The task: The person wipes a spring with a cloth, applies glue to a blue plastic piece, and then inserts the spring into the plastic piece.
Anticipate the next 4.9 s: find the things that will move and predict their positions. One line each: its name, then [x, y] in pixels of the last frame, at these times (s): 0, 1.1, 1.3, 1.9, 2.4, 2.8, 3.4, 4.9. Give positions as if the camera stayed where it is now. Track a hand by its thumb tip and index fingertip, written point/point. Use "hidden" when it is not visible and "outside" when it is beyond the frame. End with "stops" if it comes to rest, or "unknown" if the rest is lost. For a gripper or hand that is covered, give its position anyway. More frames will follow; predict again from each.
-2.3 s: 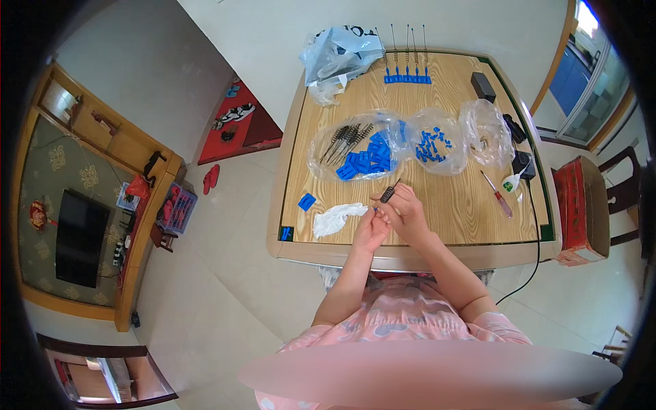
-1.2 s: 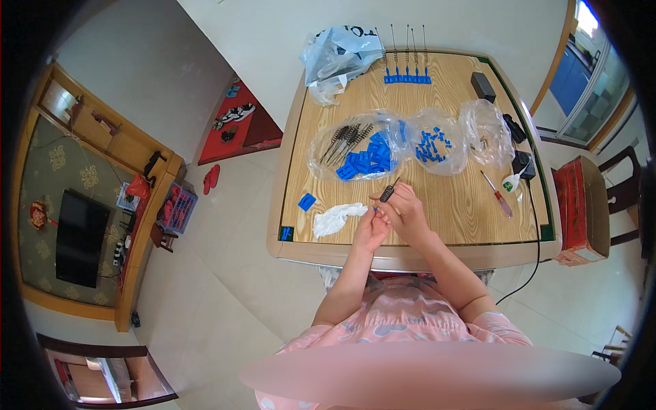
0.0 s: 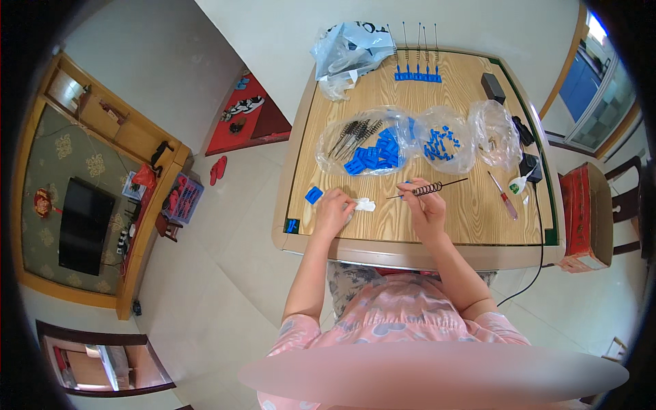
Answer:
black coiled spring rod: [427, 189] [408, 182] [408, 182] [397, 180] [397, 177] [393, 175] [386, 173] [388, 187]
white wiping cloth: [362, 205] [338, 214] stops
tiny blue plastic cap: hidden [372, 202] [373, 202] [374, 202] [375, 202] [375, 202] [376, 203] [393, 210]
left hand: [354, 205]/[350, 203] [364, 198]/[372, 205] unknown
right hand: [407, 193]/[401, 188] [390, 191]/[384, 182] [390, 191]/[384, 183] [383, 191]/[378, 182] [384, 190]/[378, 180] [385, 188]/[377, 180] [377, 189]/[374, 180] [390, 200]/[388, 195]

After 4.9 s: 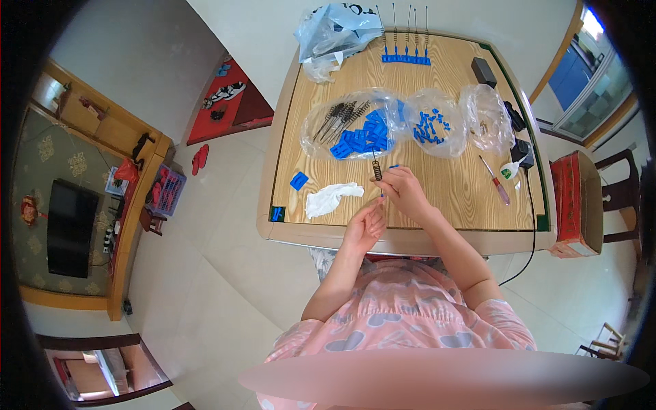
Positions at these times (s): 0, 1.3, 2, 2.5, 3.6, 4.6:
black coiled spring rod: [377, 171] [382, 178] [381, 177] [380, 177] [382, 180] [404, 181]
white wiping cloth: [329, 199] [318, 199] [333, 200] [333, 200] [313, 204] [328, 201]
left hand: [371, 204]/[383, 198] [354, 198]/[355, 195] [375, 203]/[375, 200] [375, 206]/[380, 201] [341, 191]/[338, 173] [375, 199]/[381, 189]
right hand: [379, 185]/[377, 180] [381, 190]/[379, 185] [381, 189]/[386, 190] [380, 190]/[382, 188] [381, 192]/[385, 191] [394, 187]/[391, 180]

